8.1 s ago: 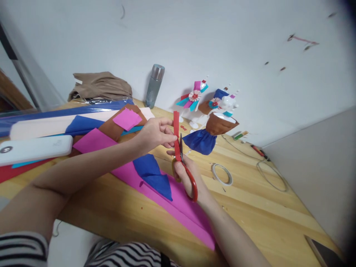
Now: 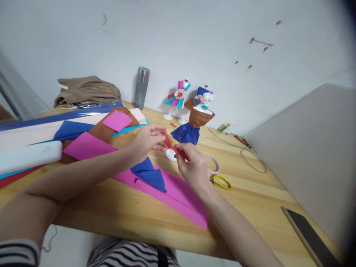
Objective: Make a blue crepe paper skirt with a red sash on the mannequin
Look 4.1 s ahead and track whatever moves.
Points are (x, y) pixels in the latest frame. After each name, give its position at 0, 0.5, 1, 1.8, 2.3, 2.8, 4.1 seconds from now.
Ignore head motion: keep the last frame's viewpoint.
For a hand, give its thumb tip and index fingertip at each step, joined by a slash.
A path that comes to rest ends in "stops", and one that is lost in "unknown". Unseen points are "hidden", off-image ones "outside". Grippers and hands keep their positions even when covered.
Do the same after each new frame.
red crepe paper strip: (175, 148) (182, 150) (183, 144) (197, 128) (196, 127) (195, 125) (194, 129)
left hand: (166, 139)/(167, 131) (168, 137)/(168, 132) (179, 143)/(177, 149) (185, 125)/(184, 131) (186, 124)/(184, 127) (187, 120)/(184, 123) (194, 125)/(191, 124)
right hand: (179, 152)/(170, 148) (181, 150)/(179, 153) (186, 147)/(184, 149) (204, 129)/(206, 132) (201, 126)/(203, 128) (199, 123)/(202, 126) (198, 128)/(198, 124)

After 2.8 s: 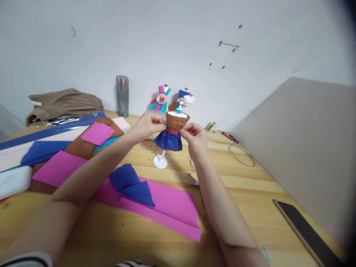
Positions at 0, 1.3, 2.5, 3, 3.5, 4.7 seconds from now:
red crepe paper strip: (175, 132) (174, 137) (168, 143) (163, 150) (165, 152) (170, 140)
mini mannequin with brown top and blue skirt: (172, 133) (174, 137) (168, 144) (164, 150) (166, 152) (170, 142)
left hand: (166, 128)/(163, 131) (172, 132)/(170, 131) (174, 137)/(172, 134) (173, 141)/(176, 118) unknown
right hand: (178, 130)/(183, 132) (177, 135)/(177, 130) (171, 140)/(175, 138) (166, 147)/(166, 131) (168, 149)/(169, 142) (171, 139)/(180, 126)

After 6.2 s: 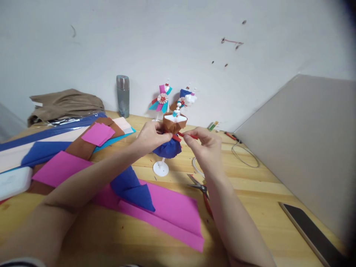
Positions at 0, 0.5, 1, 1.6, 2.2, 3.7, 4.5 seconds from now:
red crepe paper strip: (177, 137) (177, 138) (179, 140) (176, 140) (170, 141) (130, 97) (174, 142)
mini mannequin with brown top and blue skirt: (171, 138) (171, 138) (175, 140) (174, 140) (168, 137) (127, 99) (172, 142)
left hand: (170, 136)/(172, 136) (173, 135)/(174, 134) (175, 139)/(176, 136) (175, 140)/(177, 138) (175, 136)/(173, 137) (136, 93)/(124, 69) (172, 138)/(175, 114)
right hand: (185, 136)/(183, 139) (182, 136)/(181, 140) (183, 139)/(182, 144) (181, 139)/(178, 146) (179, 145)/(172, 141) (191, 139)/(187, 140) (207, 138)/(203, 138)

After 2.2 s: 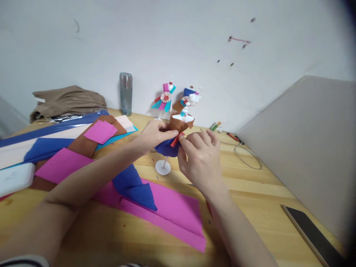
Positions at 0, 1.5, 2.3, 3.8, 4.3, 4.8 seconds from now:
red crepe paper strip: (176, 140) (138, 93) (179, 139) (182, 136) stops
mini mannequin with brown top and blue skirt: (174, 136) (134, 94) (177, 139) (180, 135) stops
thin white tape roll: (202, 168) (202, 168) (202, 168) (202, 168) (204, 164) (224, 140)
left hand: (180, 135)/(178, 136) (141, 91)/(130, 65) (176, 137)/(180, 113) (176, 117)/(176, 117) (181, 126)/(190, 119) (204, 162)/(203, 157)
right hand: (184, 144)/(176, 140) (196, 138)/(192, 140) (212, 138)/(208, 138) (205, 140)/(201, 142) (199, 162)/(202, 165) (217, 153)/(222, 160)

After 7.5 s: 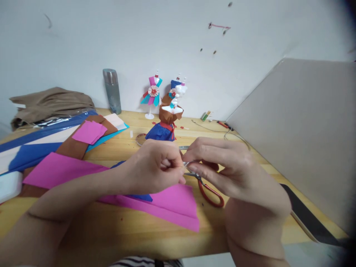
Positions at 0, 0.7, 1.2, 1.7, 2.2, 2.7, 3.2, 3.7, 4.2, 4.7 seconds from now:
red and yellow handled scissors: (200, 179) (200, 179) (200, 179) (200, 179) (200, 179) (212, 175) (223, 184) (218, 181) hidden (212, 195)
thin white tape roll: (188, 154) (182, 155) (184, 155) (199, 140) (202, 154) (196, 151) (198, 159) (193, 166) (198, 162) (198, 164)
left hand: (177, 170)/(175, 182) (180, 167)/(172, 170) (182, 161)/(172, 164) (177, 154)/(172, 157) (183, 161)/(179, 164) (183, 158)/(180, 161) (189, 167)/(184, 170) (189, 173)/(185, 174) (192, 170)/(184, 171) (194, 174)/(187, 175)
right hand: (192, 162)/(189, 171) (194, 154)/(189, 173) (200, 153)/(188, 166) (225, 129)/(224, 133) (216, 182)/(212, 177) (212, 180)/(210, 171) (209, 184)/(200, 174) (208, 179)/(202, 174) (234, 211)/(206, 201) (215, 197)/(192, 197)

